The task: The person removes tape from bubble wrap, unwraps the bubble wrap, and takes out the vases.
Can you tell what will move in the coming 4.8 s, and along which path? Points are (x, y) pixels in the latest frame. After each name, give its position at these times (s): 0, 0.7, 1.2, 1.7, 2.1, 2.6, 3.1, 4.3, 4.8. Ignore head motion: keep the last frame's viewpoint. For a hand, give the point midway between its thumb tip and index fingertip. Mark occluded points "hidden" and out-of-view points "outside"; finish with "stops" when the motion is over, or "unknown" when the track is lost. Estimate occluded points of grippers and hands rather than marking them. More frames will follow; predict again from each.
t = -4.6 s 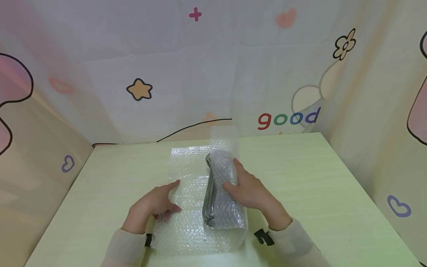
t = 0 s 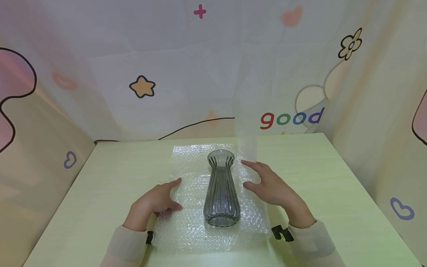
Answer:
right hand: (243, 169) (243, 172) (246, 171) (247, 171) (249, 172) (250, 173) (252, 174) (257, 176) (259, 178)

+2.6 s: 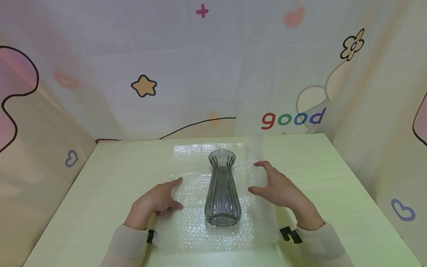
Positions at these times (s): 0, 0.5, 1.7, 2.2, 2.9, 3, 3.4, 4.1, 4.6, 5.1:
clear bubble wrap sheet: (218, 195) (219, 195) (219, 195) (220, 195) (221, 195) (222, 195) (223, 195) (226, 195) (227, 195) (229, 195)
right hand: (251, 173) (253, 174) (258, 176) (260, 178) (266, 180) (266, 180) (269, 180) (277, 180) (282, 179) (286, 180)

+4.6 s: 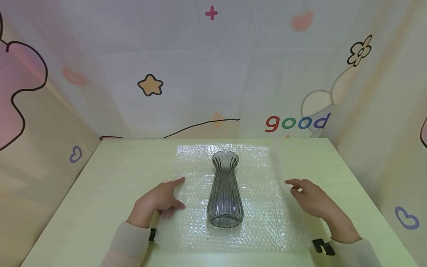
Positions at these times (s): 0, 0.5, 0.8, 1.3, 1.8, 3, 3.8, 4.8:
right hand: (285, 183) (289, 184) (292, 183) (297, 181) (295, 187) (292, 191) stops

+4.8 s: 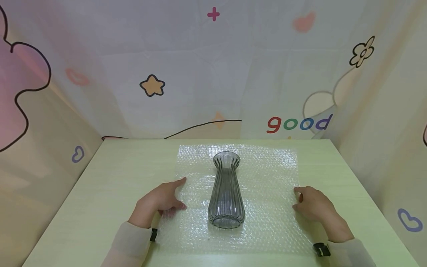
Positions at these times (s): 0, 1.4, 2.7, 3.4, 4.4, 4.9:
left hand: (190, 189) (187, 187) (191, 180) (207, 180) (218, 176) (221, 177)
right hand: (292, 193) (291, 191) (276, 187) (262, 185) (244, 182) (238, 182)

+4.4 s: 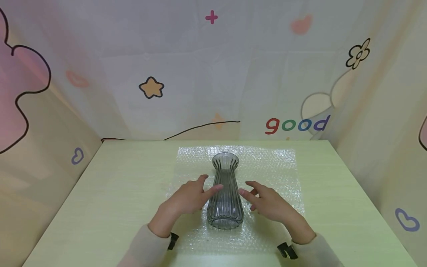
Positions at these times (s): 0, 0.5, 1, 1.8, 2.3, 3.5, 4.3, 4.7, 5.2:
gray ribbed glass vase: (225, 192) (225, 192) (225, 192) (225, 192) (226, 190) (227, 177) (229, 174) (230, 172) (231, 170)
left hand: (217, 177) (220, 178) (225, 180) (226, 180) (227, 179) (225, 173) (228, 173) stops
right hand: (242, 183) (237, 183) (234, 183) (234, 183) (235, 181) (234, 175) stops

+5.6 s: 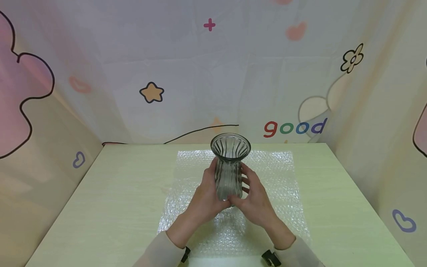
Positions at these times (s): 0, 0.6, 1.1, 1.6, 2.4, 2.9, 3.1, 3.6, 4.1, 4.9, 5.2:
gray ribbed glass vase: (230, 171) (226, 172) (222, 170) (214, 166) (198, 162) (187, 162) (185, 162) (176, 159) (169, 156) (153, 153) (150, 154)
left hand: (226, 176) (224, 174) (220, 173) (214, 168) (202, 164) (193, 163) (190, 162) (183, 161) (175, 157) (160, 154) (157, 155)

